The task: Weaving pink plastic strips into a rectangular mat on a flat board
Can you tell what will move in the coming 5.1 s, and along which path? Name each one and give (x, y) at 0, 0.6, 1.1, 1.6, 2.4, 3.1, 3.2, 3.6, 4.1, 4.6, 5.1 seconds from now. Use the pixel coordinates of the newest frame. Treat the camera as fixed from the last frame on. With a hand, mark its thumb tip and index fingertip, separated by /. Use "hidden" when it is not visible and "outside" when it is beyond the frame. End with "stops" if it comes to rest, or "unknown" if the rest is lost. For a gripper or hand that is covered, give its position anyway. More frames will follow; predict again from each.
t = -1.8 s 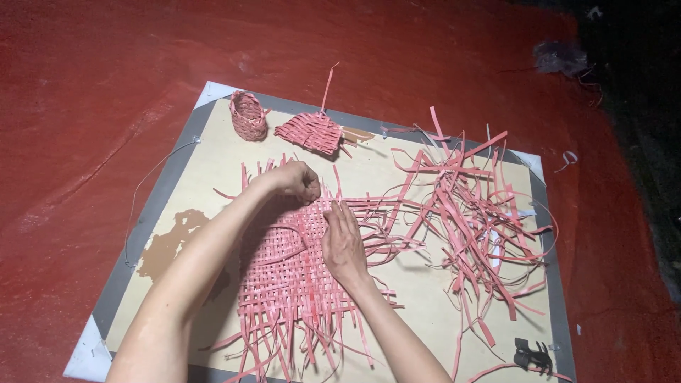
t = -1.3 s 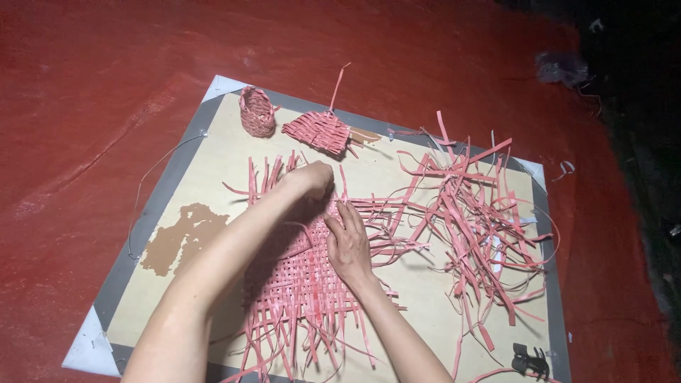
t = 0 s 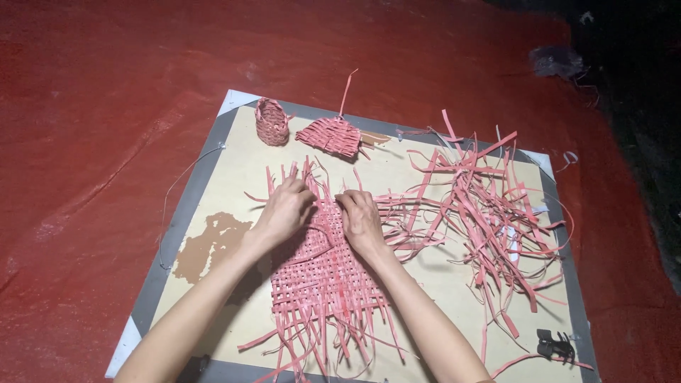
pink woven strip mat: (322, 259) (323, 257) (324, 257) (324, 256) (328, 257) (338, 253) (337, 218) (322, 241) (316, 279) (314, 278) (311, 276)
left hand: (312, 207)/(313, 207) (324, 190)/(319, 191) (327, 187)/(322, 189) (336, 187)/(333, 187) (335, 187)/(331, 186) (312, 226)/(300, 206) (263, 256)/(258, 242) (249, 345)/(273, 318) (337, 352)/(332, 341) (347, 334)/(339, 321) (340, 334)/(338, 317)
right hand: (346, 210)/(336, 201) (351, 216)/(342, 204) (353, 216)/(342, 202) (353, 217)/(343, 202) (341, 210)/(340, 200) (373, 185)/(378, 187) (400, 156)/(403, 162) (394, 309)/(405, 297) (354, 350)/(350, 337) (354, 349)/(353, 339) (352, 331)/(353, 331)

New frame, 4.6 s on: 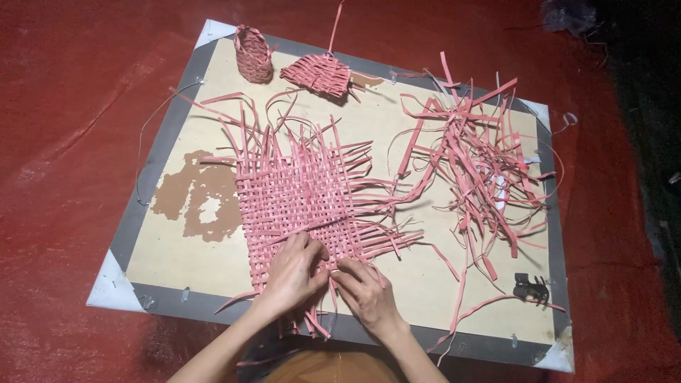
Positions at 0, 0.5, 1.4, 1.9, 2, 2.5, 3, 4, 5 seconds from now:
pink woven strip mat: (297, 215) (294, 213) (295, 210) (294, 211) (293, 209) (293, 210) (292, 211) (292, 207) (287, 206)
left hand: (328, 269)/(322, 257) (322, 269)/(320, 253) (332, 274)/(322, 268) (327, 266)/(322, 267) (327, 266)/(322, 266) (317, 276)/(323, 258) (319, 263)/(322, 250) (316, 245)/(323, 247) (319, 242)/(317, 245)
right hand: (335, 282)/(334, 272) (333, 265)/(334, 266) (364, 291)/(353, 276) (333, 262)/(337, 257) (330, 262)/(332, 256) (328, 262)/(332, 260) (324, 264)/(328, 264) stops

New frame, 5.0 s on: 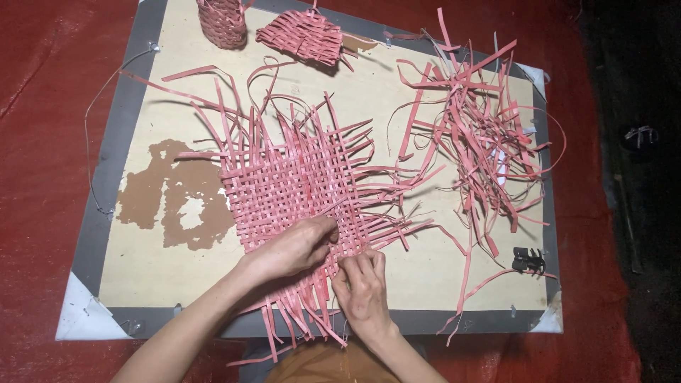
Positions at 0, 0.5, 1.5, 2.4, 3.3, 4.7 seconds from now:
left hand: (331, 243)/(329, 247) (326, 243)/(330, 244) (346, 248)/(340, 254) (323, 241)/(333, 247) (327, 246)/(326, 244) (320, 271)/(332, 254)
right hand: (343, 270)/(341, 267) (332, 269)/(333, 261) (354, 282)/(352, 264) (344, 270)/(348, 262) (339, 269)/(339, 255) (341, 274)/(348, 245)

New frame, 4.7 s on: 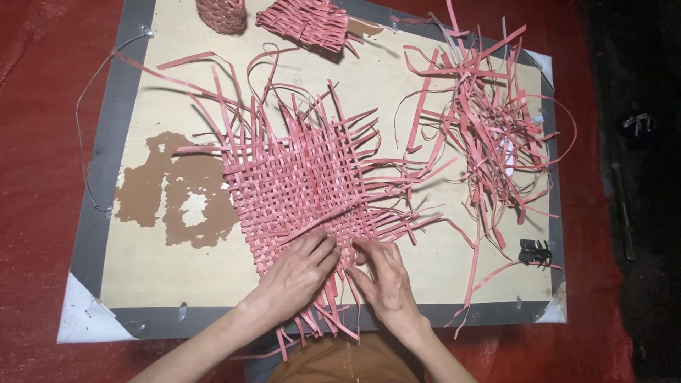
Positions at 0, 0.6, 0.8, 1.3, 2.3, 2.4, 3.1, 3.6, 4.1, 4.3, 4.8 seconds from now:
pink woven strip mat: (296, 199) (302, 212) (306, 215) (313, 224) (305, 218) stops
left hand: (325, 268)/(338, 250) (356, 290)/(351, 282) (355, 285)/(353, 281) (363, 296)/(356, 284) (348, 282)/(343, 288) (346, 280)/(340, 287) (354, 284)/(342, 278) (347, 286)/(340, 277) (351, 285)/(343, 275) stops
right hand: (348, 270)/(354, 241) (365, 274)/(367, 273) (445, 258)/(443, 253) (382, 265)/(377, 255) (350, 262)/(350, 257) (349, 259)/(348, 257) (355, 260)/(351, 261) (343, 265)/(342, 259) (346, 263)/(334, 250) stops

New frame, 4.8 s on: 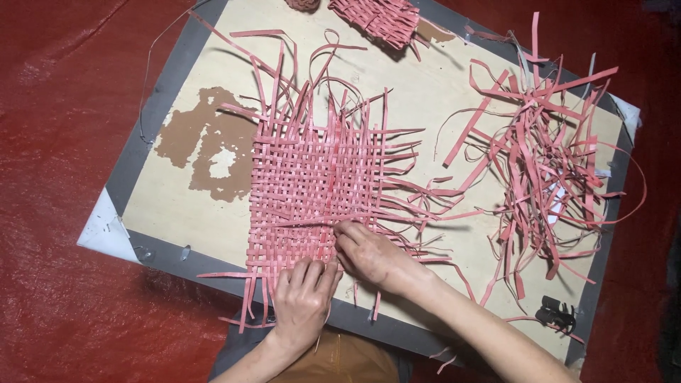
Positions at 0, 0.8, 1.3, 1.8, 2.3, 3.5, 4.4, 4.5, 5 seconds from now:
left hand: (340, 270)/(332, 263) (324, 276)/(331, 266) (315, 278)/(329, 265) (336, 273)/(332, 264) (337, 281)/(333, 267) stops
right hand: (337, 254)/(335, 238) (339, 253)/(338, 238) (339, 252)/(339, 241) (353, 233)/(345, 232) (353, 238)/(343, 238) (339, 244)/(341, 238) stops

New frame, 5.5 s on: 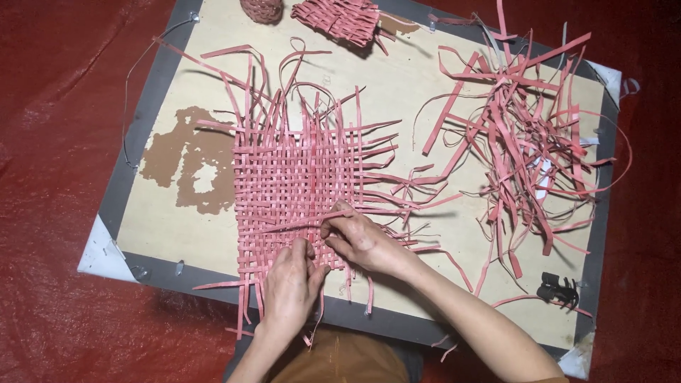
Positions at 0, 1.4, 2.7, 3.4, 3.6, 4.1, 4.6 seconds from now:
pink woven strip mat: (298, 202) (295, 206) (286, 213) (288, 208) (271, 205) (448, 40) (305, 183)
left hand: (325, 266)/(308, 249) (319, 274)/(306, 245) (308, 295)/(308, 282) (235, 321)/(239, 307) (189, 343)/(195, 333) (184, 360)/(174, 352) (223, 353)/(229, 348)
right hand: (326, 238)/(327, 238) (354, 238)/(342, 237) (319, 306)/(319, 300) (342, 272)/(312, 242) (336, 260)/(324, 233) (428, 207)/(421, 193) (329, 279)/(313, 270)

